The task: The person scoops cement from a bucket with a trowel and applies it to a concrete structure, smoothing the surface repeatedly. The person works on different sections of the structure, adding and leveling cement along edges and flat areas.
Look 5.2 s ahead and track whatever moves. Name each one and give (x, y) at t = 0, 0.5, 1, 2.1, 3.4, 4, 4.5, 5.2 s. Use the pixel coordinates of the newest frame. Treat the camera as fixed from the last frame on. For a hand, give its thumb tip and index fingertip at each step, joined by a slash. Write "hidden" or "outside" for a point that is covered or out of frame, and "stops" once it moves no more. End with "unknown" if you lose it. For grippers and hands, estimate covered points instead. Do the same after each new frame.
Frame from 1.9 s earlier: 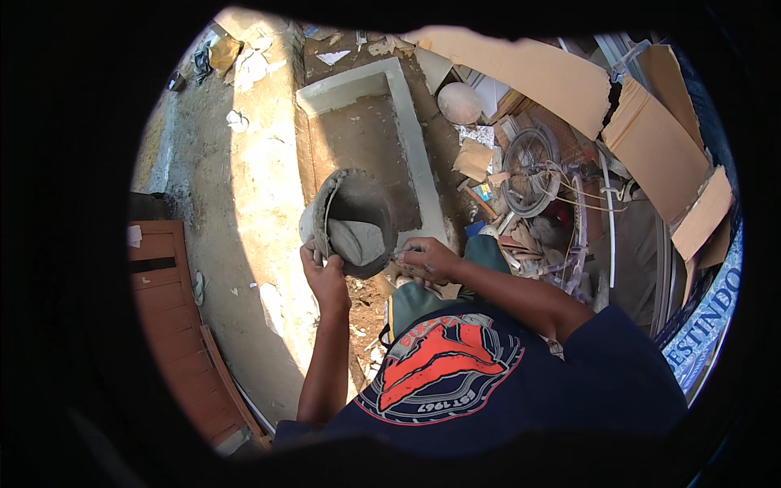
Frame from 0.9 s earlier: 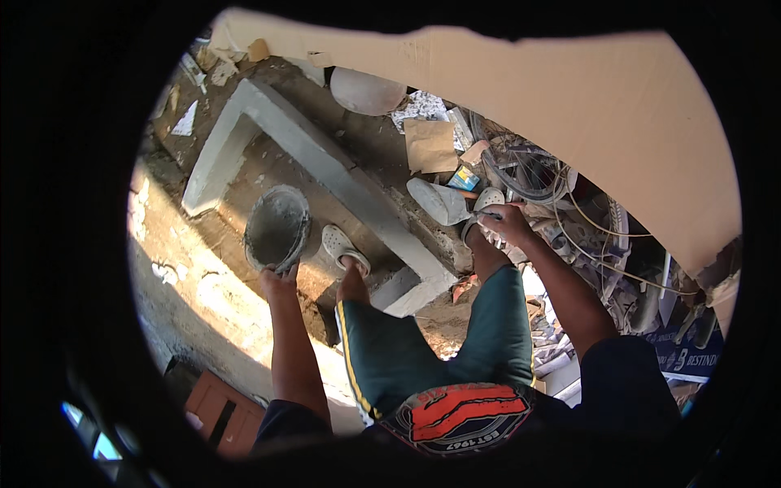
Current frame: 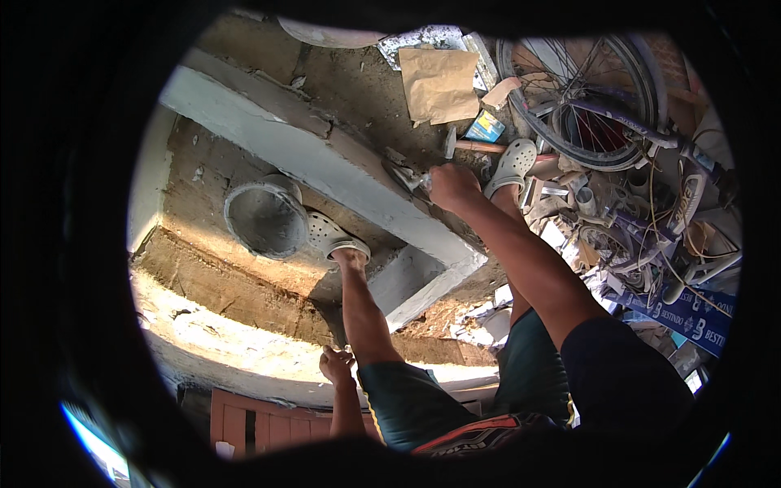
cement trowel: (410, 178) (365, 154) (421, 142) (401, 182) (413, 198) (430, 208) (370, 167) (455, 226)
left hand: (323, 344)/(336, 350) (266, 313)/(288, 275) (288, 308)/(312, 285) (352, 346)/(338, 362) (352, 340)/(337, 348) (357, 334)/(344, 343) (360, 335)/(349, 343) (354, 331)/(343, 338)
right hand: (436, 185)/(438, 184) (397, 154)/(397, 153) (452, 158)/(457, 141) (424, 182)/(425, 187) (439, 216)/(436, 206) (452, 206)/(450, 213) (394, 172)/(394, 168) (467, 224)/(471, 232)

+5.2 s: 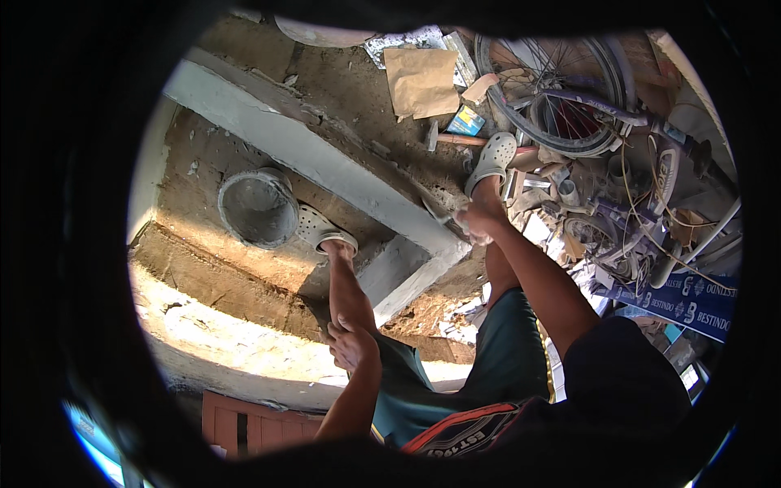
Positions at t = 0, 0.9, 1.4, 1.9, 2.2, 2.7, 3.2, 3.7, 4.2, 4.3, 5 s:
cement trowel: (438, 215) (421, 201) (403, 189) (396, 179) (416, 197) (348, 138) (423, 184) (394, 168) (389, 167) (390, 156) (415, 181)
left hand: (342, 316)/(331, 326) (348, 322)/(340, 331) (349, 319)/(339, 328) (351, 319)/(340, 329) (349, 319)/(339, 328) (348, 321)/(341, 330) (356, 322)/(348, 332) (360, 322)/(349, 332) stops
right hand: (450, 212)/(454, 220) (438, 206)/(442, 201) (424, 189)/(422, 196) (412, 185)/(415, 187) (429, 199)/(435, 197) (369, 135)/(372, 141) (438, 183)/(436, 175) (416, 165)/(416, 171) (404, 162)/(402, 153) (409, 151)/(406, 144) (432, 179)/(431, 172)

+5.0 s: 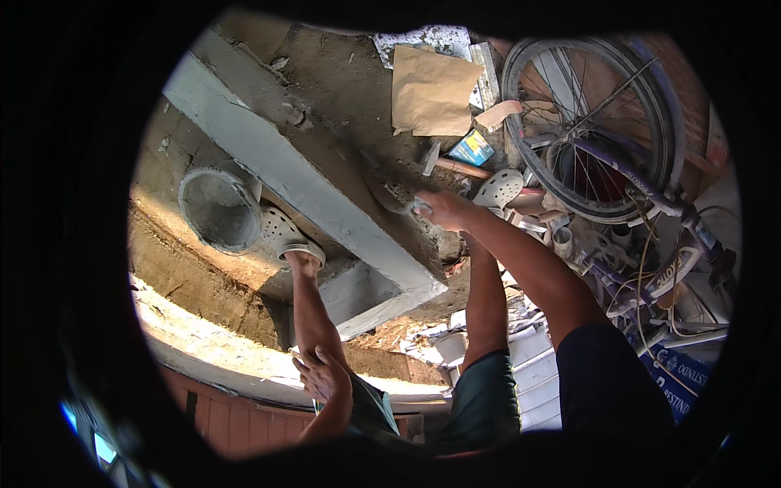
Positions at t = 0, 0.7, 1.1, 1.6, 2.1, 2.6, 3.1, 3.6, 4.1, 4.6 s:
cement trowel: (400, 206) (358, 165) (354, 154) (427, 235) (375, 212) (367, 200) (382, 199) (422, 241) (208, 159) (213, 187)
left hand: (317, 348)/(302, 353) (320, 348)/(306, 353) (321, 347)/(305, 353) (320, 346)/(304, 352) (327, 345)/(310, 349) (323, 345)/(309, 348) (308, 344)/(300, 348) (308, 346)/(302, 350) (306, 346)/(302, 348) (284, 352)/(288, 350)
right hand: (419, 209)/(420, 199) (378, 172)/(380, 174) (382, 163)/(382, 156) (437, 240)/(439, 239) (403, 210)/(401, 219) (382, 196)/(385, 196) (415, 236)/(420, 215) (451, 239)/(456, 223) (260, 174)/(251, 142) (240, 197)/(234, 188)

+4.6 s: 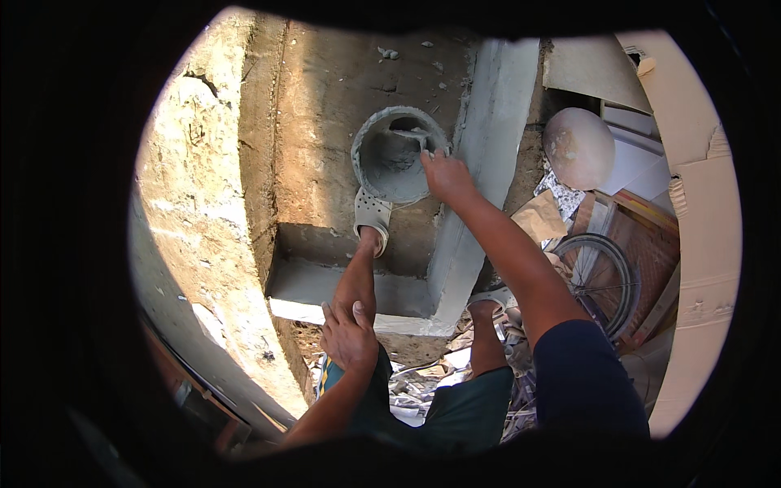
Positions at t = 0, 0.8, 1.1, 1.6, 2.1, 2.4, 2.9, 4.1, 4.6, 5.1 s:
cement trowel: (415, 138) (398, 174) (467, 190) (513, 177) (523, 170) (514, 170) (489, 181) (485, 203) (507, 161) (491, 178)
left hand: (357, 304)/(338, 304) (363, 319)/(342, 316) (372, 315)/(347, 311) (381, 303)/(357, 299) (386, 300)/(362, 297) (380, 308)/(357, 305) (378, 316)/(355, 313) (382, 325)/(358, 320) unknown
right hand: (432, 171)/(429, 159) (429, 214)/(419, 199) (487, 250)/(481, 226) (494, 214)/(507, 196) (522, 200)/(525, 195) (520, 192)/(518, 190) (498, 195)/(492, 191) (498, 211)/(485, 214) (526, 185)/(509, 188) (506, 193)/(494, 199)

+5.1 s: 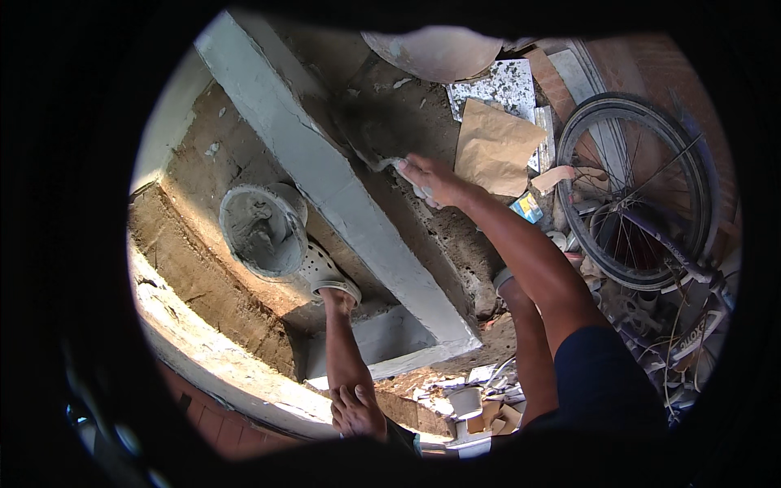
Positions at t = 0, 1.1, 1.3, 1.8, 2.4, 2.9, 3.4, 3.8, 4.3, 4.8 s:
cement trowel: (371, 162) (431, 237) (398, 193) (391, 183) (422, 222) (327, 131) (448, 283) (297, 103) (425, 229) (341, 104)
right hand: (400, 163)/(404, 175) (450, 243)/(451, 252) (425, 192)/(426, 213) (410, 183)/(424, 189) (448, 235)/(448, 251) (345, 127)/(372, 143) (463, 294)/(474, 297) (333, 96)/(339, 116) (442, 235)/(452, 249) (365, 104)/(378, 111)

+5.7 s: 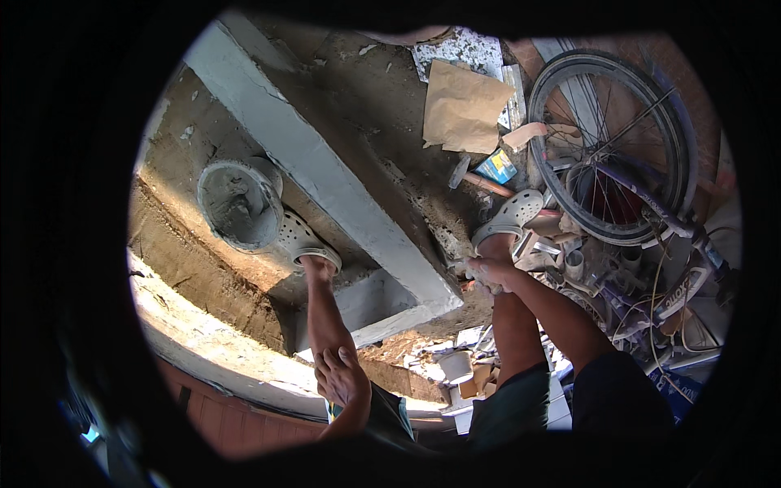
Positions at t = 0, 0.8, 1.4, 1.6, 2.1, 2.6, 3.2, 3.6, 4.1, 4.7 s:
cement bucket: (240, 204) (240, 204) (240, 204) (240, 204) (240, 204) (240, 204) (240, 204) (240, 204) (239, 203) (180, 335)
cement trowel: (449, 254) (334, 141) (247, 106) (322, 194) hidden hidden (269, 54) (435, 246) (506, 236) (295, 293)
left hand: (342, 351)/(325, 352) (308, 351)/(301, 353) (303, 347)/(298, 347) (300, 346)/(297, 344) (284, 346)/(285, 341) (268, 342)/(270, 334) (283, 342)/(278, 339) (311, 332)/(302, 333) (268, 232)/(280, 232) (205, 328)/(200, 321)
right hand: (465, 255)/(465, 272) (374, 160)/(388, 139) (282, 101)/(292, 78) (365, 203)/(367, 182) (259, 156)/(269, 144) (390, 298)/(389, 286) (283, 40)/(292, 56) (448, 239)/(454, 254) (526, 279)/(526, 284) (374, 339)/(367, 310)

